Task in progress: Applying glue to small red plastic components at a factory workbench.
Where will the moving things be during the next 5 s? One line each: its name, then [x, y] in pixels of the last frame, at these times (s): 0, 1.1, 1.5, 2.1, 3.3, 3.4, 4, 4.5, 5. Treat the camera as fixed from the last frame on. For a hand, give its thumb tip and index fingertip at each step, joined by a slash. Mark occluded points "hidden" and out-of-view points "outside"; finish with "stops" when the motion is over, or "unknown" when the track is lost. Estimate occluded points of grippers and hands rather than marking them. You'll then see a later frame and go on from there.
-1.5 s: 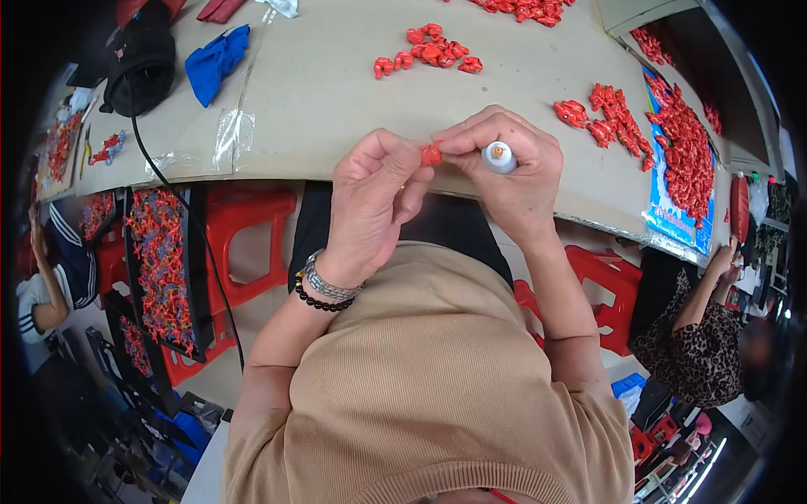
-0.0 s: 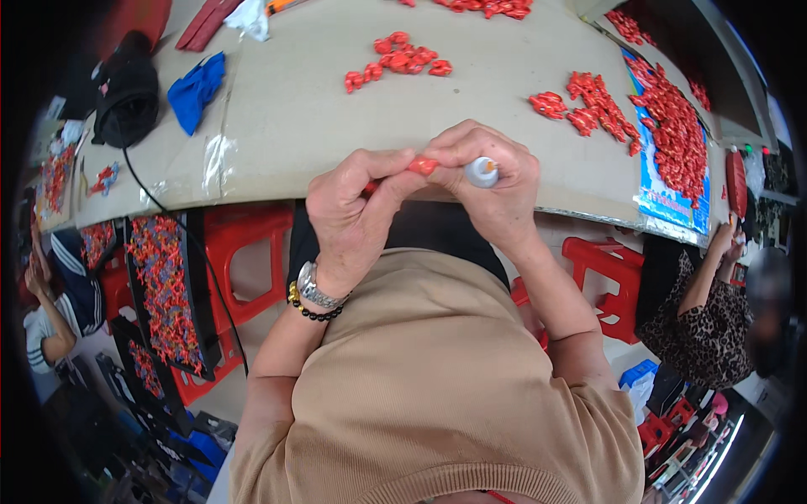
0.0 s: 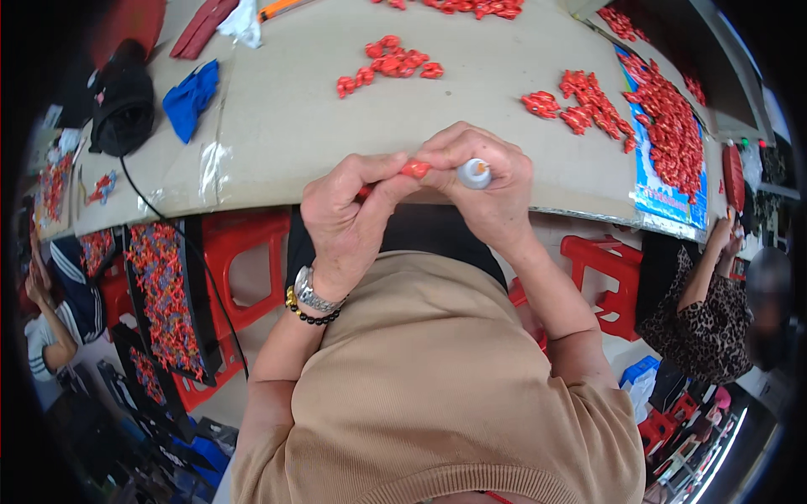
white glue bottle with orange needle tip: [474, 174] [575, 112] [526, 129] [479, 149] [465, 151] stops
red plastic part with round socket: [364, 192] [393, 150] [386, 148] [377, 139] stops
left hand: [411, 178]/[403, 162] [379, 149]/[397, 136] [358, 136]/[390, 141] [345, 137]/[379, 136] [355, 143]/[384, 146] [355, 143]/[383, 147] [356, 145]/[382, 145] [363, 149]/[376, 133] [370, 156]/[370, 132]
right hand: [419, 170]/[429, 160] [546, 107]/[560, 100] [516, 137]/[522, 103] [475, 162]/[490, 137] [468, 162]/[472, 144] [470, 162]/[474, 144] stops

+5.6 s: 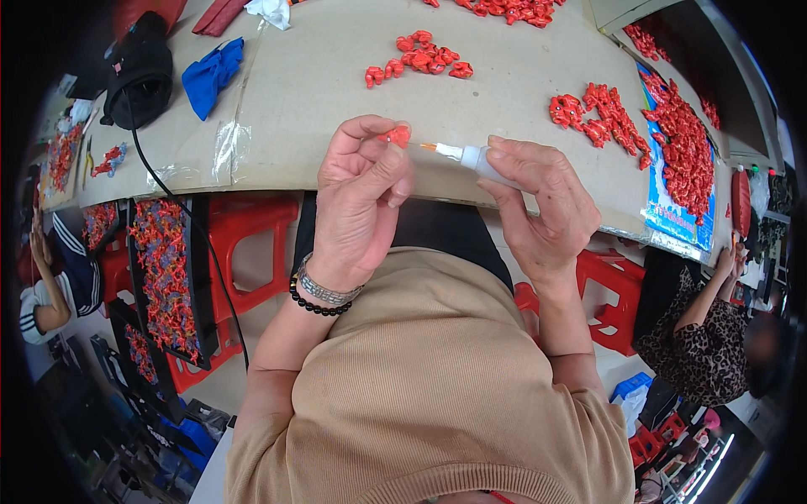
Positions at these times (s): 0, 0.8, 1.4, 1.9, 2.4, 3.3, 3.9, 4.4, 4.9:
white glue bottle with orange needle tip: [487, 163] [497, 157] [488, 162] [488, 162] [481, 166] [480, 165] [494, 167] [489, 167] [472, 90]
red plastic part with round socket: [397, 135] [407, 142] [390, 148] [393, 153] [398, 158] [397, 156] [390, 154] [387, 155] [390, 148]
left hand: [398, 146]/[389, 122] [379, 134]/[413, 140] [354, 127]/[399, 163] [356, 127]/[395, 169] [358, 128]/[399, 174] [358, 128]/[398, 172] [351, 125]/[392, 171] [348, 128]/[389, 173] [352, 133]/[400, 156]
right hand: [490, 174]/[498, 155] [491, 170]/[507, 149] [487, 175]/[498, 154] [488, 176]/[498, 151] [483, 178]/[491, 155] [482, 178]/[490, 155] [498, 178]/[502, 156] [490, 180]/[497, 156] [463, 104]/[457, 74]

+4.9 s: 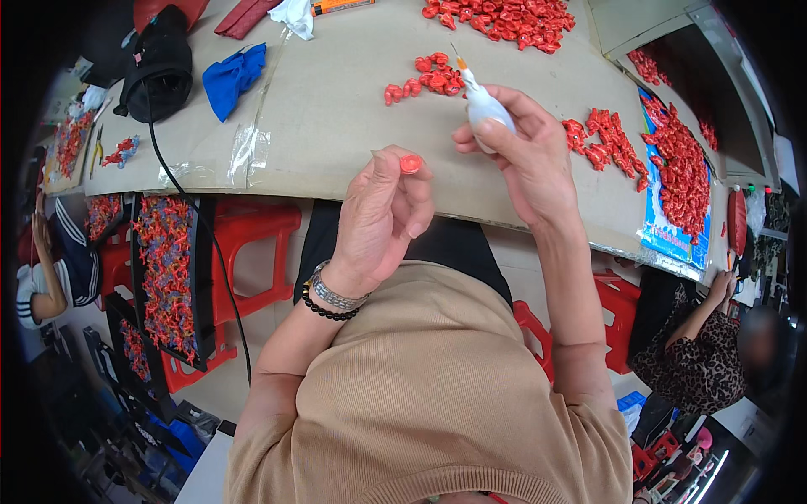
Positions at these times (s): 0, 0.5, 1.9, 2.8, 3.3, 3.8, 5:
white glue bottle with orange needle tip: [487, 113] [397, 88] [523, 177] [495, 211] [485, 219] [507, 205] [513, 194]
red plastic part with round socket: [410, 164] [406, 164] [440, 165] [444, 177] [446, 176] [444, 175] [455, 176]
small red plastic part with gold markings: [392, 93] hidden [472, 167] [458, 178] [457, 177] [456, 177] [466, 176]
left hand: [375, 147]/[418, 172] [377, 161]/[412, 155] [424, 160]/[442, 161] [429, 169]/[433, 178] [434, 169]/[435, 183] [427, 163]/[432, 180] [451, 179]/[452, 176]
right hand: [479, 127]/[473, 97] [399, 102]/[404, 86] [465, 178]/[481, 159] [462, 186]/[468, 187] [459, 193]/[463, 190] [464, 183]/[471, 171] [460, 183]/[479, 175]

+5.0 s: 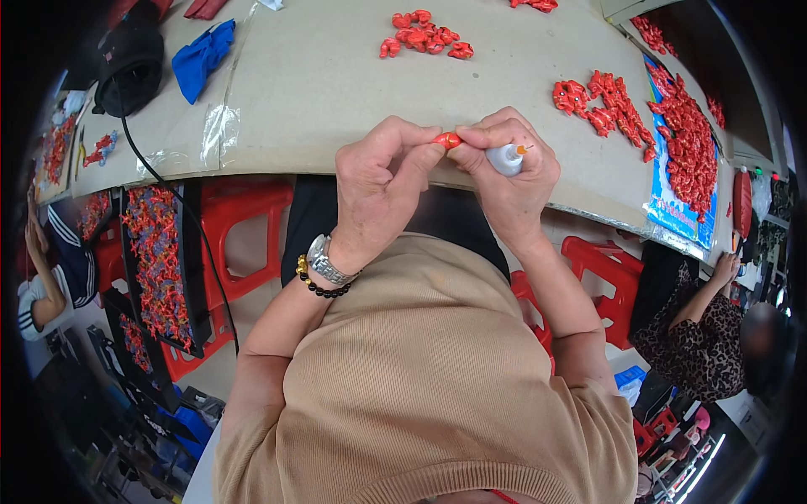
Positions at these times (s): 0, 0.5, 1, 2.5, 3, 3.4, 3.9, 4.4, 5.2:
white glue bottle with orange needle tip: [506, 159] [505, 161] [522, 166] [576, 128] [587, 146] [552, 118] [512, 158] [525, 159] [495, 161]
red plastic part with round socket: [441, 140] [431, 132] [447, 131] [525, 93] stops
small red plastic part with gold markings: [453, 140] [448, 135] [464, 136] [541, 102] stops
handful of red plastic parts: hidden hidden hidden outside outside [437, 157] [413, 192] [382, 197] [392, 199]
red plastic part with round socket: hidden hidden hidden hidden hidden [463, 102] [454, 144] [411, 141] [411, 145]
left hand: [435, 144]/[436, 140] [427, 136]/[430, 124] [444, 138]/[451, 120] outside outside [432, 85]/[466, 114] [428, 128]/[458, 137] [393, 141]/[420, 138] [391, 140]/[421, 152]
right hand: [446, 147]/[467, 139] [446, 149]/[465, 132] [467, 150]/[481, 140] [554, 112]/[561, 104] [563, 117]/[573, 112] [501, 121]/[503, 85] [463, 154]/[465, 124] [512, 171]/[526, 143] [500, 167]/[506, 150]

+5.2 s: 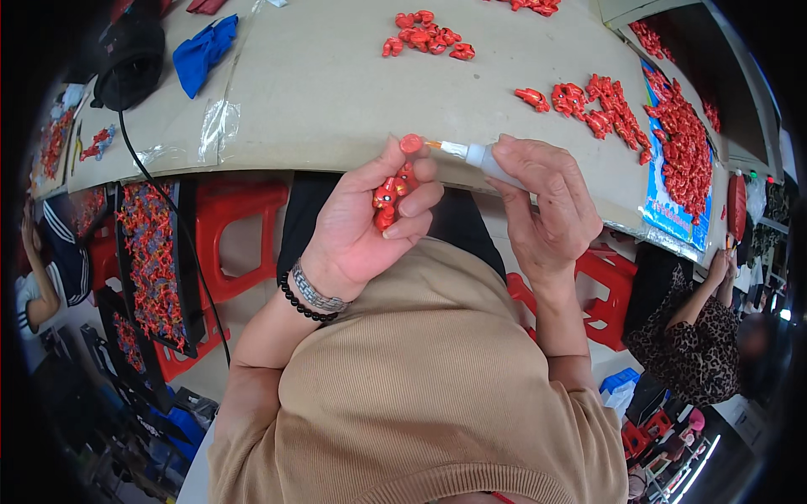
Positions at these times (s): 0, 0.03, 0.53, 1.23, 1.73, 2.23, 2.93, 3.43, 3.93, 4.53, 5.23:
white glue bottle with orange needle tip: [494, 161] [494, 161] [494, 161] [499, 162] [501, 164] [497, 166] [502, 160] [495, 163] [496, 162] [498, 161] [510, 143]
handful of red plastic parts: [391, 198] [391, 198] [393, 199] [383, 203] [376, 204] [375, 206] [377, 193] [377, 201] stops
red plastic part with round socket: [411, 144] [411, 144] [413, 146] [413, 146] [403, 138] [401, 138] [400, 129] [403, 133] [408, 137] [409, 140] [400, 134]
left hand: [391, 139]/[422, 151] [391, 139]/[422, 151] [393, 141]/[423, 152] [390, 147]/[416, 141] [389, 138]/[405, 122] [386, 139]/[403, 122] [377, 130]/[401, 120] [385, 137]/[397, 121] [392, 140]/[406, 128] [391, 141]/[407, 127] [383, 137]/[401, 126]
right hand: [499, 167]/[506, 150] [498, 167]/[506, 150] [499, 166]/[504, 150] [516, 171]/[512, 150] [518, 172]/[516, 155] [511, 171]/[511, 156] [491, 173]/[507, 143] [485, 175]/[498, 146] [486, 175]/[501, 145] [485, 172]/[502, 144] [496, 156]/[518, 120]

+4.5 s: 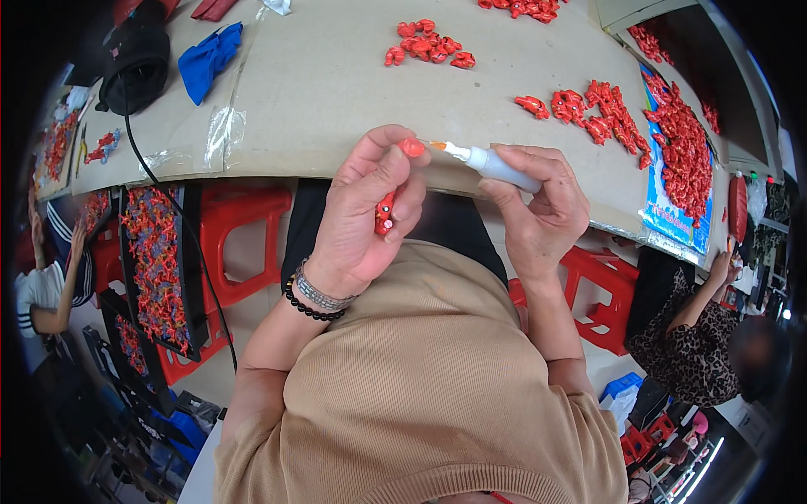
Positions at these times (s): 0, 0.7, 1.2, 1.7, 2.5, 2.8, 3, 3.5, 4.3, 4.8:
white glue bottle with orange needle tip: [499, 168] [511, 150] [435, 40] [450, 93] [504, 145] [501, 149] [499, 152] [495, 156] [490, 149] [517, 146]
handful of red plastic parts: [383, 214] [379, 210] [381, 211] [375, 206] [373, 181] [374, 181] [377, 182] [380, 182] [379, 169] [418, 153]
red plastic part with round socket: [412, 147] [403, 142] [410, 149] [405, 143] [415, 150] [416, 152] [421, 154] [424, 160] [423, 144] [453, 141]
small red plastic part with gold markings: hidden hidden hidden [436, 67] [444, 140] [437, 147] [439, 150] [440, 154] [438, 139] [468, 142]
left hand: [395, 148]/[410, 135] [387, 145]/[405, 134] [388, 150]/[408, 143] [382, 143]/[406, 137] [405, 152]/[411, 142] [414, 158]/[413, 151] [419, 161]/[414, 154] [424, 166]/[418, 157] [421, 154]/[414, 150] [446, 144]/[439, 141]
right hand: [487, 178]/[504, 152] [497, 163]/[519, 128] [425, 56]/[419, 39] [447, 97]/[444, 81] [455, 139]/[453, 135] [446, 145]/[448, 144] [445, 150]/[448, 150] [441, 156]/[448, 161] [443, 142]/[446, 153] [474, 145]/[479, 147]

